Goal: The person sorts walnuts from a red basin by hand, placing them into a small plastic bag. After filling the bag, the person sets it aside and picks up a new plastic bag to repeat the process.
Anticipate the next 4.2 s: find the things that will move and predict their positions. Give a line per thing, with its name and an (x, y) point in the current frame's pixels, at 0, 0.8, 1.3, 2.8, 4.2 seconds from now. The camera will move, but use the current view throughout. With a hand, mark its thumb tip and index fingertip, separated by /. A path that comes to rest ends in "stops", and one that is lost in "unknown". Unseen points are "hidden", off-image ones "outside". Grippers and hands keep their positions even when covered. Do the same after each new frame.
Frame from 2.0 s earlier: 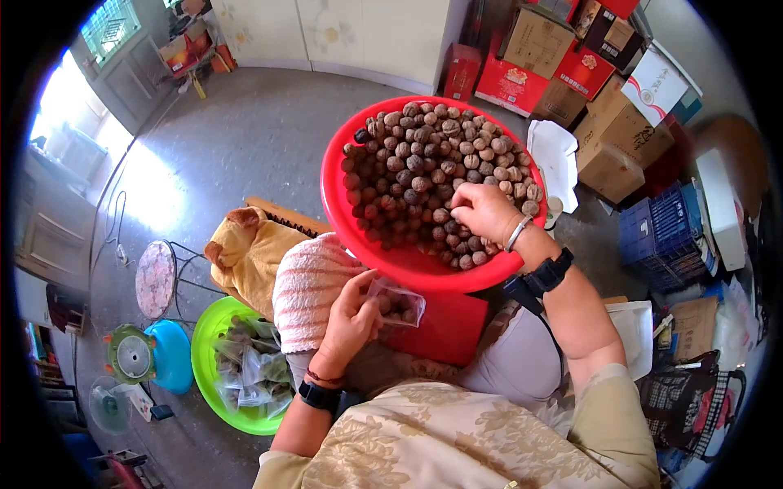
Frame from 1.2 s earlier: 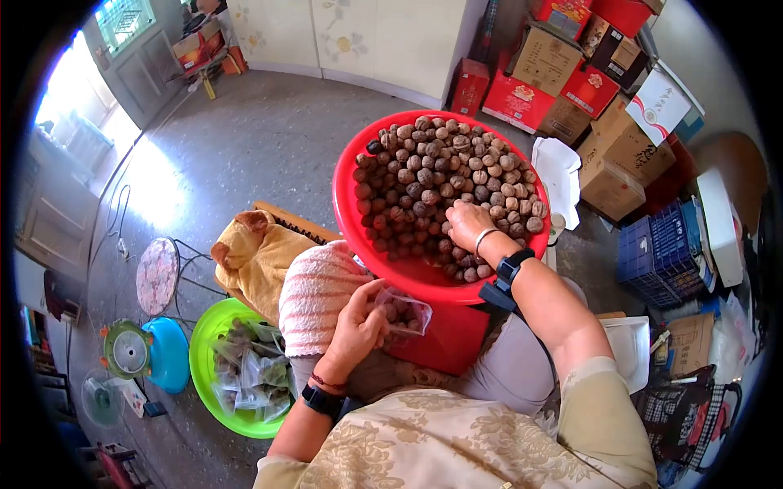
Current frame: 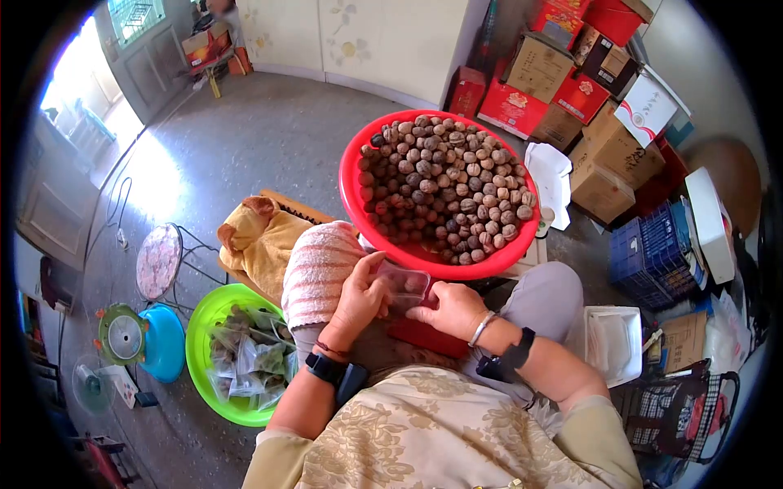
small clear plastic bag: (403, 286) (419, 312) (419, 313) (246, 343) hidden
left hand: (384, 275)/(385, 252) (402, 299)/(406, 273) (404, 298)/(401, 287) (221, 326)/(228, 330) (343, 265)/(340, 239)
right hand: (411, 310)/(434, 298) (444, 303)/(449, 302) (443, 300)/(449, 295) (429, 298)/(432, 296) (558, 271)/(558, 266)

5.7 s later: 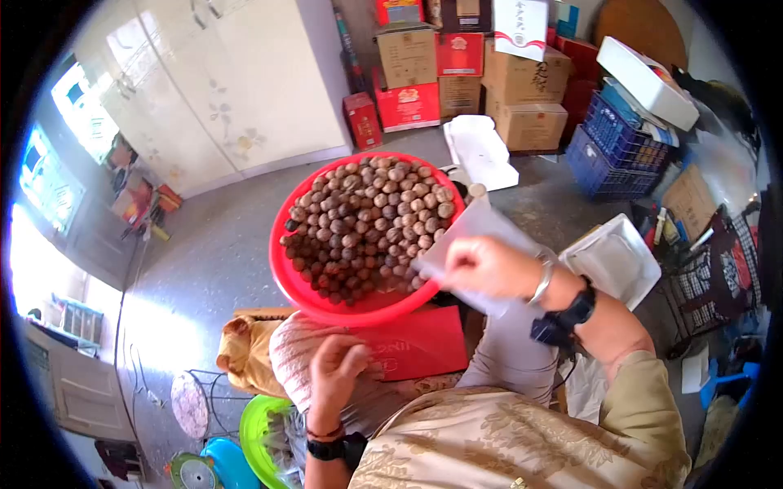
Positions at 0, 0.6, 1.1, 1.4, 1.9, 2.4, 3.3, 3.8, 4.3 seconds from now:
small clear plastic bag: (480, 251) (399, 367) (362, 348) (349, 294) (457, 323) (451, 310) (441, 303) (455, 295) (470, 274)
left hand: (361, 345)/(361, 344) (376, 358)/(378, 355) (342, 349)/(341, 344) (323, 305)/(320, 291) (344, 324)/(341, 302) (345, 320)/(340, 302) (293, 274)/(284, 276) (305, 295)/(300, 294) (326, 298)/(318, 301)
right hand: (445, 279)/(454, 276) (366, 350)/(377, 351) (380, 323)/(379, 318) (361, 266)/(361, 265) (437, 300)/(443, 299) (436, 287)/(441, 288) (432, 271)/(442, 275) (453, 249)/(456, 252) (461, 226)/(468, 226)

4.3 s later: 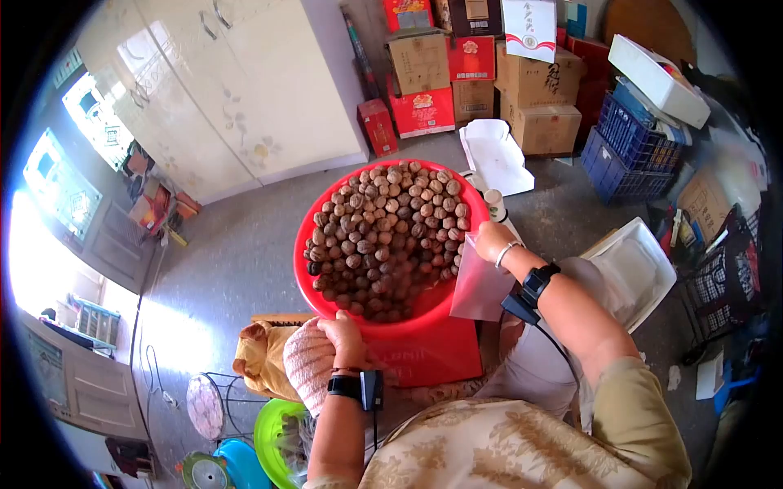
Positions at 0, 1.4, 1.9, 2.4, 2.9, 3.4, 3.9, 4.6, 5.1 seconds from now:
small clear plastic bag: (482, 282) (441, 288) (394, 349) (378, 349) (381, 353) stops
brown walnut: hidden hidden hidden hidden (382, 251) (346, 322) hidden hidden hidden
left hand: (340, 306)/(332, 309) (333, 304)/(311, 296) (388, 337)/(379, 333) (361, 338)/(360, 333) (362, 343)/(366, 329) (357, 341)/(360, 327) (360, 347)/(364, 331) stops
right hand: (473, 234)/(481, 234) (430, 250)/(433, 252) (380, 328)/(385, 330) (376, 286)/(390, 279) (381, 251)/(384, 240) (350, 321)/(344, 318) (387, 344)/(380, 335) (386, 262)/(387, 256) (392, 262)/(386, 252)

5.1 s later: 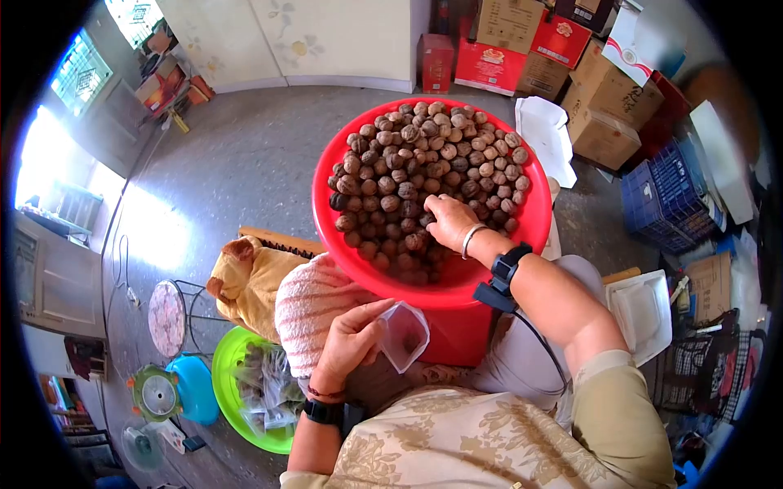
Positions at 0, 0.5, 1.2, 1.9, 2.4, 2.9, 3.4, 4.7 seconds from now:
dark brown walnut: (427, 219) (392, 268) hidden hidden hidden hidden hidden hidden
brown walnut: hidden hidden hidden (414, 241) (394, 260) hidden hidden hidden
right hand: (433, 220)/(429, 206) (407, 275)/(396, 254) (422, 236)/(421, 225) (416, 239)/(414, 229) (403, 265)/(394, 249) (425, 219)/(429, 214) (435, 225)/(437, 216) (407, 202)/(415, 194)

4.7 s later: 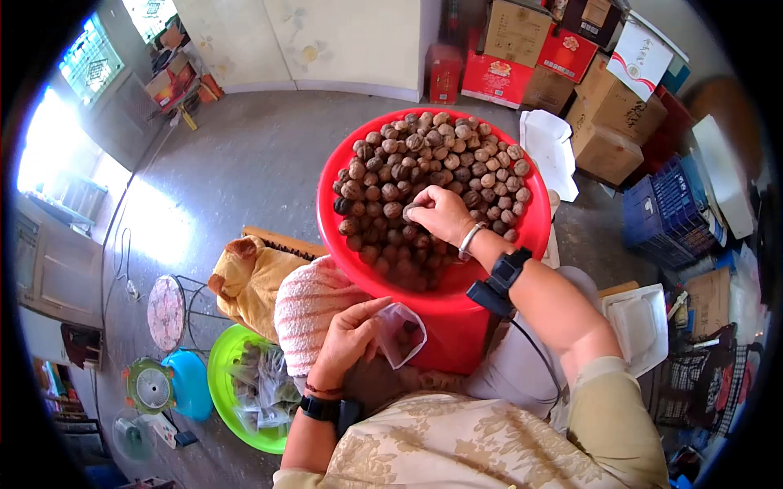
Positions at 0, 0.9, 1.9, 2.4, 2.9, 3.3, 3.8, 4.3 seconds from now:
brown walnut: hidden hidden (408, 224) (388, 301) hidden hidden hidden hidden
right hand: (409, 209)/(417, 202) (421, 219)/(427, 211) (411, 224)/(416, 215) (403, 305)/(392, 286) (425, 203)/(425, 190) (427, 202)/(416, 185) (421, 192)/(421, 185) (426, 189)/(433, 171)

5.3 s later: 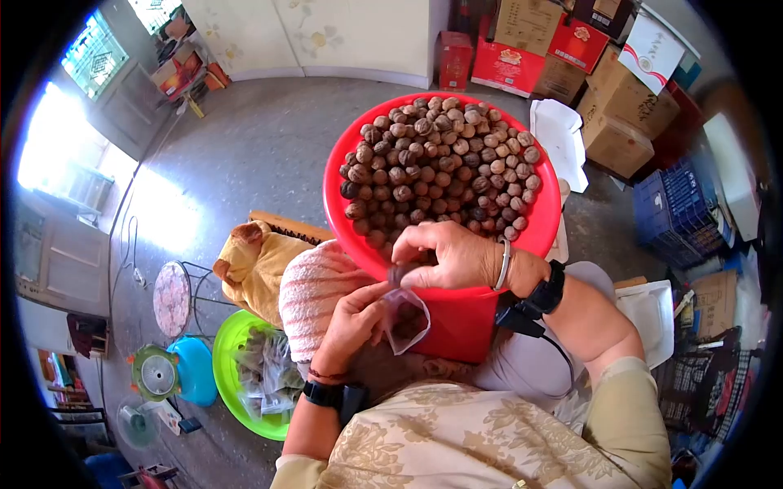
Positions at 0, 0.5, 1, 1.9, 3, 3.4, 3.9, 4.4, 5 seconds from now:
right hand: (406, 270)/(402, 252) (452, 213)/(453, 211) (448, 222)/(453, 212) (441, 216)/(456, 210) (449, 244)/(446, 236) (446, 253)/(446, 242) (447, 253)/(448, 244) (411, 275)/(405, 261) (447, 257)/(440, 245)

